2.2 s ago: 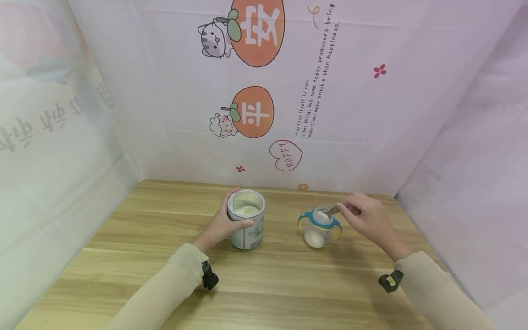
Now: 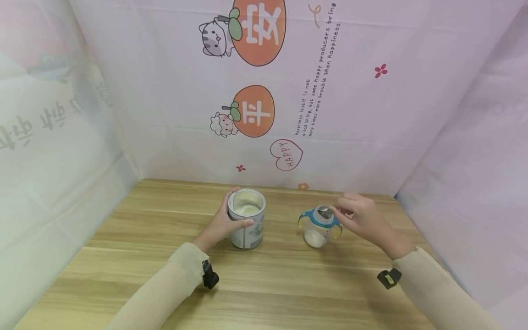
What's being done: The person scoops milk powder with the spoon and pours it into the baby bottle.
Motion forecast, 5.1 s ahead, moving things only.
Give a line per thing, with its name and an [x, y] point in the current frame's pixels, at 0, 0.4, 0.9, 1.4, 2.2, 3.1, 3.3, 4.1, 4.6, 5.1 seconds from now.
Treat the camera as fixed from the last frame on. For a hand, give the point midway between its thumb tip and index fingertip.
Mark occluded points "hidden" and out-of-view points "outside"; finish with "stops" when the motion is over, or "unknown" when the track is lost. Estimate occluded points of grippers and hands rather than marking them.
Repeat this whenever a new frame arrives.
metal measuring spoon: [332, 212] [333, 208] [336, 205] [336, 204] [333, 202] [313, 197] [306, 198] [282, 192] [268, 192] [258, 196]
right hand: [339, 213] [344, 208] [352, 201] [359, 200] [356, 198] [334, 193] [327, 193] [303, 188] [289, 187] [276, 189]

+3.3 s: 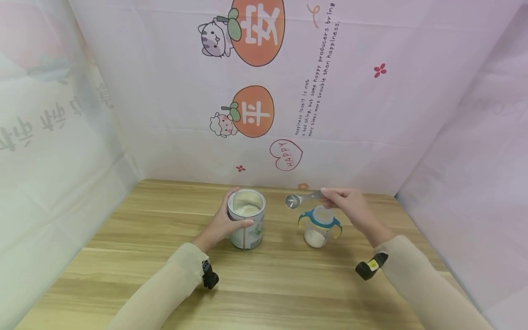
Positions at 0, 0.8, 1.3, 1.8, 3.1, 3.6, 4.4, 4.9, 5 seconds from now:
metal measuring spoon: [305, 198] [281, 192] [268, 192] [258, 197] [250, 204] [245, 206] stops
right hand: [326, 193] [303, 188] [288, 187] [275, 189] [259, 201] [253, 205] [249, 208] [251, 205] [251, 204]

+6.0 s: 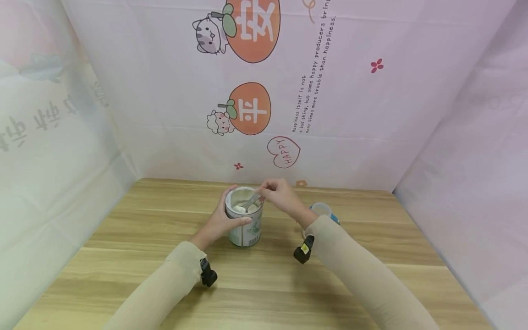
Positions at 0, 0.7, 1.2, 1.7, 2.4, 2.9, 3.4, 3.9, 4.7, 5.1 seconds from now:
metal measuring spoon: [250, 202] [253, 200] [254, 201] [255, 202] [254, 201] [256, 198] [257, 195] [264, 191] [281, 188] [296, 188]
right hand: [262, 193] [269, 190] [269, 191] [270, 190] [269, 191] [272, 188] [275, 185] [282, 181] [300, 181] [316, 182]

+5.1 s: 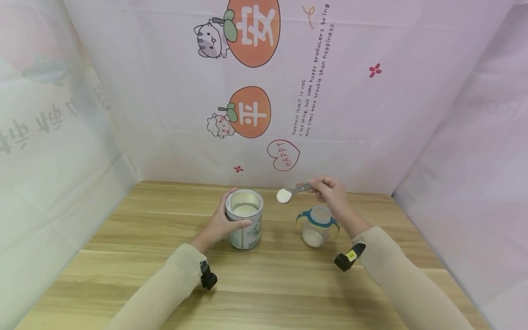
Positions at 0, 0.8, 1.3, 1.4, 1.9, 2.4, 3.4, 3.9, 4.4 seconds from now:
metal measuring spoon: [296, 191] [328, 195] [335, 200] [336, 201] [336, 204] [334, 208] [331, 211] stops
right hand: [315, 184] [348, 190] [355, 195] [355, 196] [357, 201] [354, 203] [344, 210] [341, 214] [339, 216]

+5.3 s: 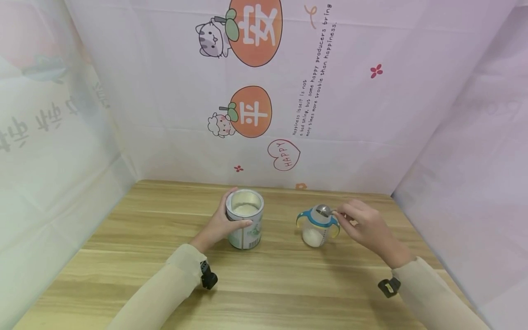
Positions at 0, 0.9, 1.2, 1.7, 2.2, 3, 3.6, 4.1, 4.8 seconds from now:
metal measuring spoon: [331, 212] [335, 206] [337, 204] [336, 204] [333, 201] [305, 196] [286, 197] [271, 195] [259, 201]
right hand: [341, 216] [356, 202] [360, 200] [358, 200] [355, 198] [329, 192] [308, 193] [294, 189] [276, 192]

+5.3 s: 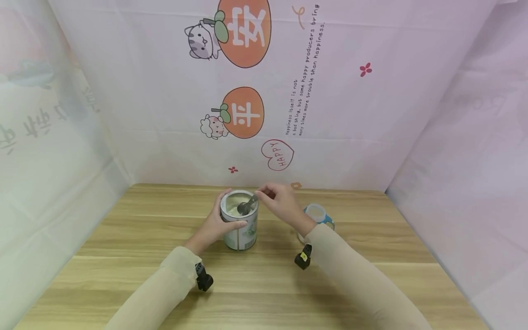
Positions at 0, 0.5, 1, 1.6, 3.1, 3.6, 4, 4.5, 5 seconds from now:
right hand: [261, 194] [253, 198] [254, 204] [252, 210] [255, 199] [260, 195] [265, 194] [269, 193] [269, 193]

